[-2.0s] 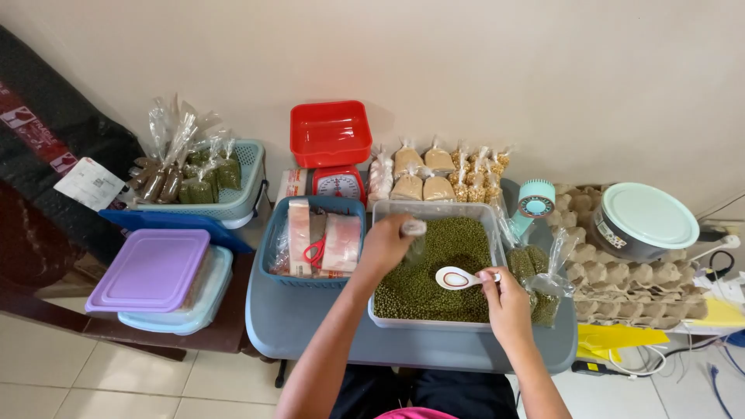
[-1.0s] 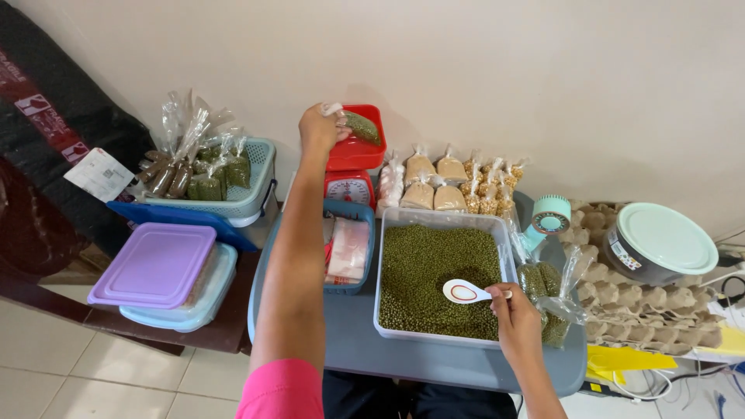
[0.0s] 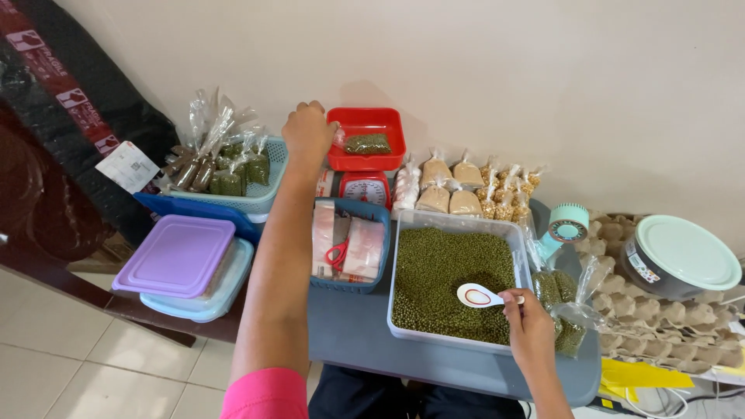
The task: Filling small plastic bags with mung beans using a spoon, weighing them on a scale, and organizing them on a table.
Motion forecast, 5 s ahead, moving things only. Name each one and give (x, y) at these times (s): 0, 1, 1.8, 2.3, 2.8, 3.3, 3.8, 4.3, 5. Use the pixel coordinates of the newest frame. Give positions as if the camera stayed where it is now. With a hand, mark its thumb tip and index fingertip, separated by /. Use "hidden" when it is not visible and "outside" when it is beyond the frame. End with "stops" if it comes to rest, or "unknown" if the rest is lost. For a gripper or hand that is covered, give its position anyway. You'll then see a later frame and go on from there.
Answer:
small clear bag of mung beans: (365, 144) (366, 144) (368, 118) (425, 169) (435, 270) (440, 266) (440, 267) (446, 263) (446, 264)
white soup spoon: (484, 297) (481, 297) (481, 297) (471, 294) (471, 290) (474, 298) stops
left hand: (335, 123)/(321, 115) (338, 132)/(332, 118) (356, 86)/(356, 87) (422, 136)/(418, 130) (446, 249)/(434, 257) (455, 227)/(453, 227) (464, 221)/(467, 219) (459, 221)/(460, 210) (469, 265)/(452, 233)
right hand: (508, 296)/(501, 298) (496, 301)/(498, 297) (492, 302)/(493, 301) (485, 307)/(489, 302) (458, 289)/(472, 267) (433, 274)/(436, 257) (429, 268)/(438, 248) (470, 218)/(473, 207) (461, 217)/(456, 212)

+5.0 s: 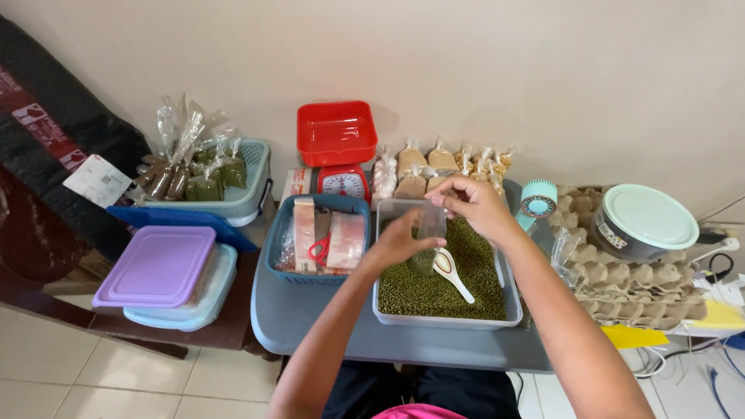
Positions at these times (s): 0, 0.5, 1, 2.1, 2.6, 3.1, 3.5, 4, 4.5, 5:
small clear bag of mung beans: (426, 248) (437, 232) (434, 247) (436, 259) (439, 261) (442, 260) (437, 264) (440, 265) (437, 264) (442, 269)
left hand: (448, 246)/(430, 218) (448, 231)/(448, 243) (422, 212)/(431, 238) (409, 227)/(435, 242) (417, 225)/(443, 242) (425, 228)/(452, 237) (417, 229)/(442, 247) (424, 227)/(450, 243) (413, 226)/(440, 237) (429, 239)/(456, 247)
right hand: (435, 200)/(430, 196) (458, 162)/(456, 155) (466, 187)/(470, 169) (433, 280)/(442, 254) (476, 251)/(423, 275) (434, 287)/(457, 251) (444, 278)/(443, 266) (466, 265)/(439, 270) (437, 282)/(447, 256) (444, 276)/(446, 267)

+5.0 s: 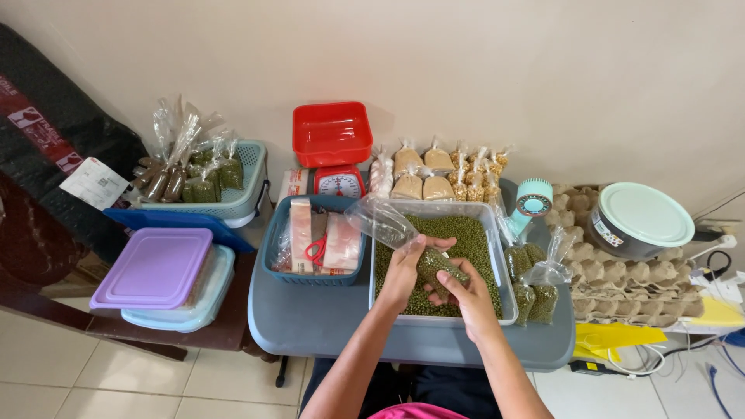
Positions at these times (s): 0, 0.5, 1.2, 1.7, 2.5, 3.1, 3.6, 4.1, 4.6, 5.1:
small clear bag of mung beans: (438, 267) (439, 266) (416, 250) (498, 301) (461, 291) (457, 294) (455, 293) (456, 293) (434, 281) (430, 279)
knotted clear bag of mung beans: (544, 301) (544, 301) (544, 301) (533, 295) (538, 294) (492, 295) (490, 292) (490, 291) (566, 290) (543, 291)
left hand: (424, 237)/(451, 244) (424, 240)/(450, 247) (418, 213)/(440, 219) (511, 274)/(528, 291) (471, 253)/(495, 269) (470, 259)/(484, 268) (469, 256)/(482, 265) (469, 256)/(483, 266) (436, 243)/(458, 249) (429, 241)/(450, 246)
right hand: (440, 274)/(442, 265) (440, 270)/(438, 266) (475, 268)/(464, 262) (512, 319)/(524, 304) (542, 308)/(560, 289) (496, 308)/(510, 283) (494, 305)/(509, 281) (494, 306)/(509, 282) (559, 302)/(589, 281) (534, 303)/(553, 282)

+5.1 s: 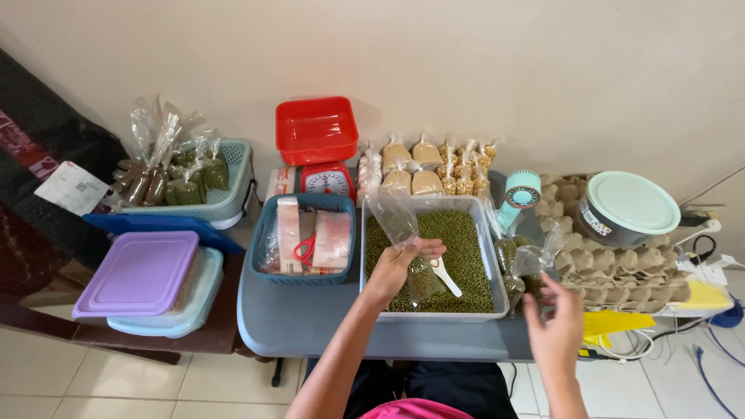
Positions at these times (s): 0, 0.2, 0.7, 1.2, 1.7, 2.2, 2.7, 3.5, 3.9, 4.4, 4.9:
left hand: (419, 238)/(441, 242) (418, 232)/(444, 235) (410, 234)/(434, 231) (403, 238)/(425, 251) (401, 238)/(422, 256) (415, 234)/(432, 244) (415, 235)/(442, 252) (413, 239)/(436, 251) (401, 235)/(427, 248) (418, 234)/(440, 245) (416, 235)/(439, 249)
right hand: (526, 296)/(544, 275) (513, 286)/(505, 269) (439, 278)/(440, 258) (429, 279)/(435, 270) (419, 287)/(433, 278) (445, 273)/(427, 265) (428, 279)/(435, 265) (419, 292)/(433, 273) (442, 271)/(422, 274) (429, 285)/(429, 279) (433, 283)/(436, 274)

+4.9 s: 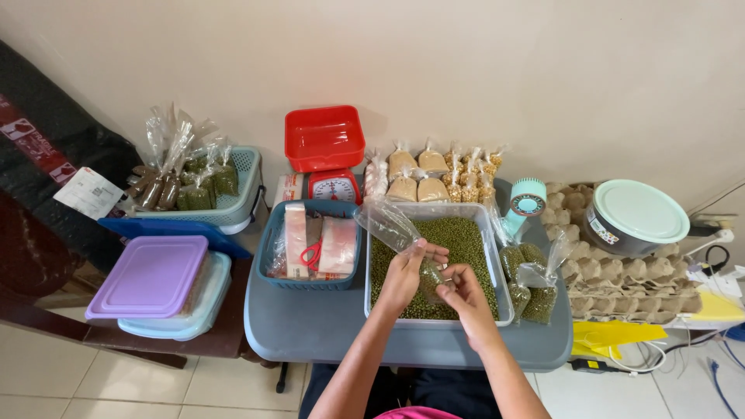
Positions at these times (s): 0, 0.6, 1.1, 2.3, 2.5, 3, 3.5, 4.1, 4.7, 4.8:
small clear bag of mung beans: (431, 275) (430, 282) (429, 270) (419, 263) (417, 262) (433, 239) (428, 280) (419, 248) (429, 254) (428, 254)
left hand: (421, 240)/(444, 255) (427, 245)/(449, 251) (426, 244)/(445, 251) (439, 262)/(441, 255) (430, 256)/(429, 252) (434, 243)/(437, 248) (431, 257)/(430, 260) (413, 253)/(431, 250) (422, 258)/(444, 249) (418, 256)/(445, 251)
right hand: (438, 289)/(442, 280) (415, 307)/(430, 275) (430, 289)/(448, 259) (464, 227)/(458, 221) (445, 259)/(440, 255) (419, 305)/(412, 296) (461, 249)/(459, 242) (444, 268)/(437, 260) (449, 255)/(452, 255) (448, 255)/(452, 255)

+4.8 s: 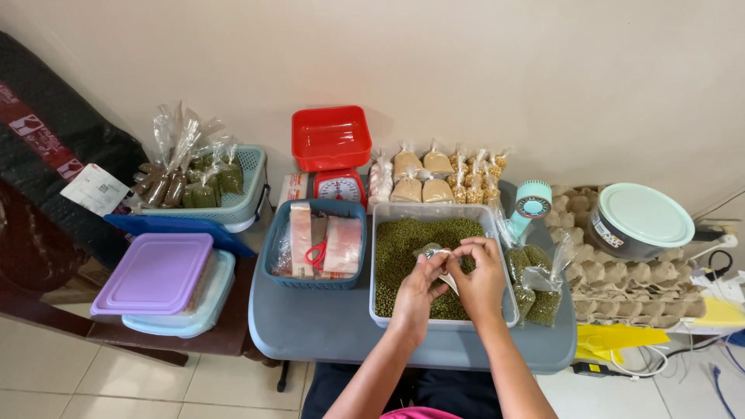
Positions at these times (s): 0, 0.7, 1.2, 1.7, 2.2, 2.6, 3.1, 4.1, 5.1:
small clear bag of mung beans: (431, 255) (431, 278) (425, 279) (425, 282) (434, 283) (432, 288) (440, 293) (444, 293) (447, 274)
left hand: (422, 257)/(448, 253) (432, 262)/(432, 259) (427, 255)/(428, 253) (422, 246)/(426, 242) (430, 238)/(436, 234) (433, 231)/(438, 228) (432, 219)/(438, 215) (429, 208)/(433, 203) (441, 259)/(417, 227)
right hand: (451, 257)/(455, 257) (447, 256)/(435, 254) (428, 266)/(424, 262) (425, 267)/(414, 271) (428, 260)/(413, 257) (429, 266)/(418, 277) (433, 269)/(417, 283) (436, 269)/(417, 277) (433, 293)/(440, 278)

